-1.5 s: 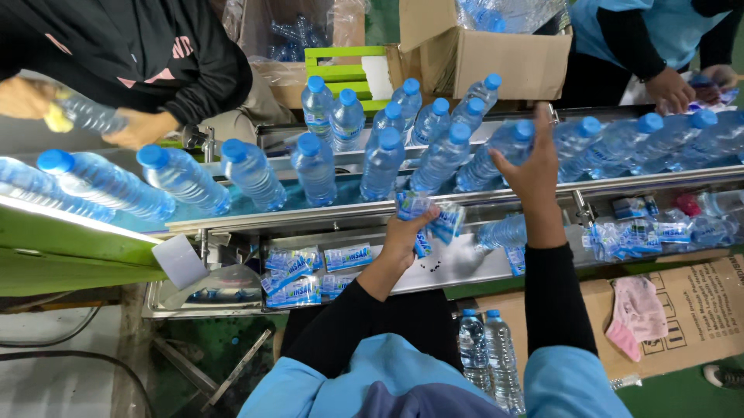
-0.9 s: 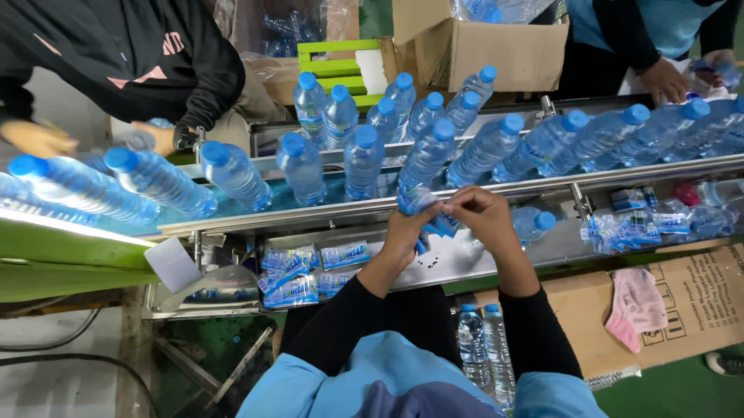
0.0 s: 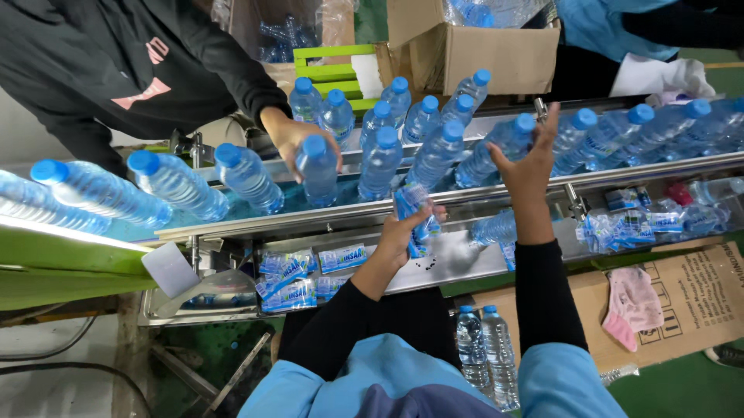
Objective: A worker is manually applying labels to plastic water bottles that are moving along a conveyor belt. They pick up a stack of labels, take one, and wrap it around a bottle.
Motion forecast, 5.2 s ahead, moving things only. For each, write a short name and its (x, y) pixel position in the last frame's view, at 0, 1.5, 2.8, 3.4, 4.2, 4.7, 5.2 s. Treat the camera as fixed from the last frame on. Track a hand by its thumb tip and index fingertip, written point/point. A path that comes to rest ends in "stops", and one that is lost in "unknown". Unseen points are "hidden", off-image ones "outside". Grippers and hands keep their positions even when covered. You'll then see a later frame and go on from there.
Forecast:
stack of blue bottle labels: (416, 216) (408, 216) (393, 223) (382, 230) (385, 227) (379, 228) (395, 224)
blue sleeve label: hidden hidden hidden hidden (394, 214) (434, 131) hidden
left hand: (438, 208)/(433, 213) (425, 213)/(420, 209) (412, 213)/(403, 212) (397, 215)/(398, 214) (399, 207)/(398, 217) (390, 221)/(394, 208) (410, 219)/(409, 209)
right hand: (492, 150)/(560, 107) (490, 163)/(551, 130) (428, 180)/(482, 138) (380, 146)/(383, 142) (394, 221)/(406, 216) (427, 142)/(435, 120) (475, 138)/(540, 106)

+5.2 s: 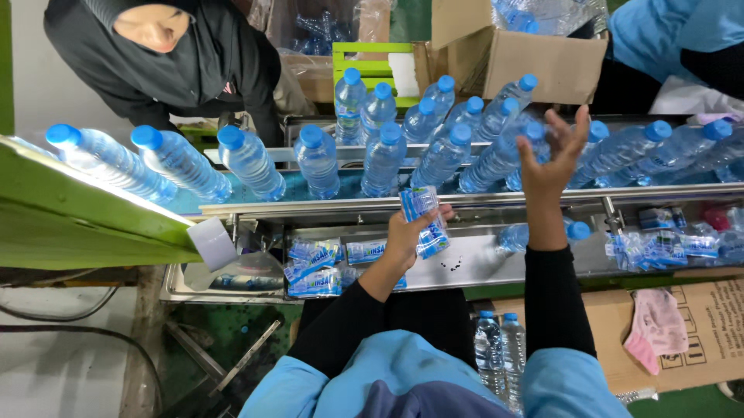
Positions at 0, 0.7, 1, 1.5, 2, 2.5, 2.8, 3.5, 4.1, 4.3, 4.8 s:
stack of blue bottle labels: (425, 221) (443, 225) (447, 223) (446, 218) (436, 219) (430, 220) (430, 216) (420, 218) (420, 216) (406, 213) (404, 216)
blue sleeve label: hidden (467, 211) (505, 133) hidden hidden hidden hidden hidden hidden hidden hidden
blue sleeve label: hidden hidden hidden hidden hidden hidden hidden hidden hidden (420, 199) (456, 137)
left hand: (441, 217)/(440, 208) (462, 209)/(456, 214) (461, 202)/(462, 211) (465, 213)/(463, 208) (447, 195)/(446, 210) (443, 209)/(446, 203) (448, 209)/(441, 205) (419, 193)/(432, 202) (444, 207)/(430, 207) (423, 197)/(414, 202) (417, 203)/(421, 202)
right hand: (518, 141)/(590, 113) (489, 211)/(492, 212) (502, 156)/(507, 155) (503, 171)/(567, 131) (494, 191)/(500, 188) (470, 164)/(520, 118) (467, 196)/(529, 168) (455, 134)/(457, 118) (460, 187)/(529, 162) (427, 209)/(433, 202) (445, 143)/(445, 138)

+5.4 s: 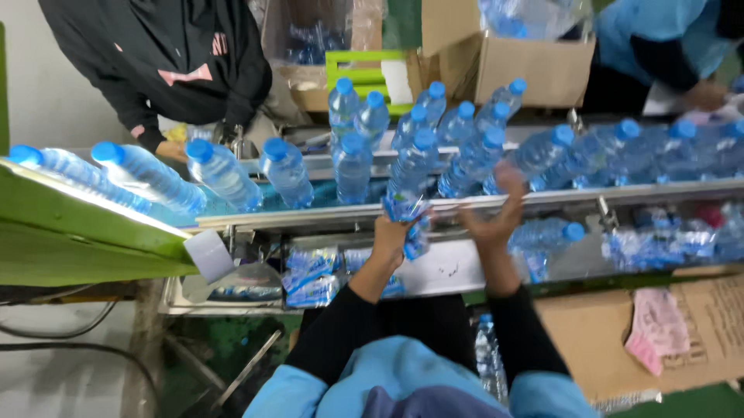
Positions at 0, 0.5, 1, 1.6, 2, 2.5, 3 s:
blue sleeve label: hidden hidden hidden (427, 210) (437, 135) hidden hidden
left hand: (426, 209)/(417, 209) (395, 199)/(411, 206) (410, 219)/(413, 203) (413, 201)/(411, 210) (396, 198)/(413, 204) (420, 207)/(409, 207) (405, 199)/(416, 209)
right hand: (449, 197)/(500, 170) (449, 167)/(454, 173) (438, 152)/(457, 119) (435, 207)/(441, 203) (421, 141)/(424, 137) (437, 196)/(478, 163) (448, 150)/(456, 139)

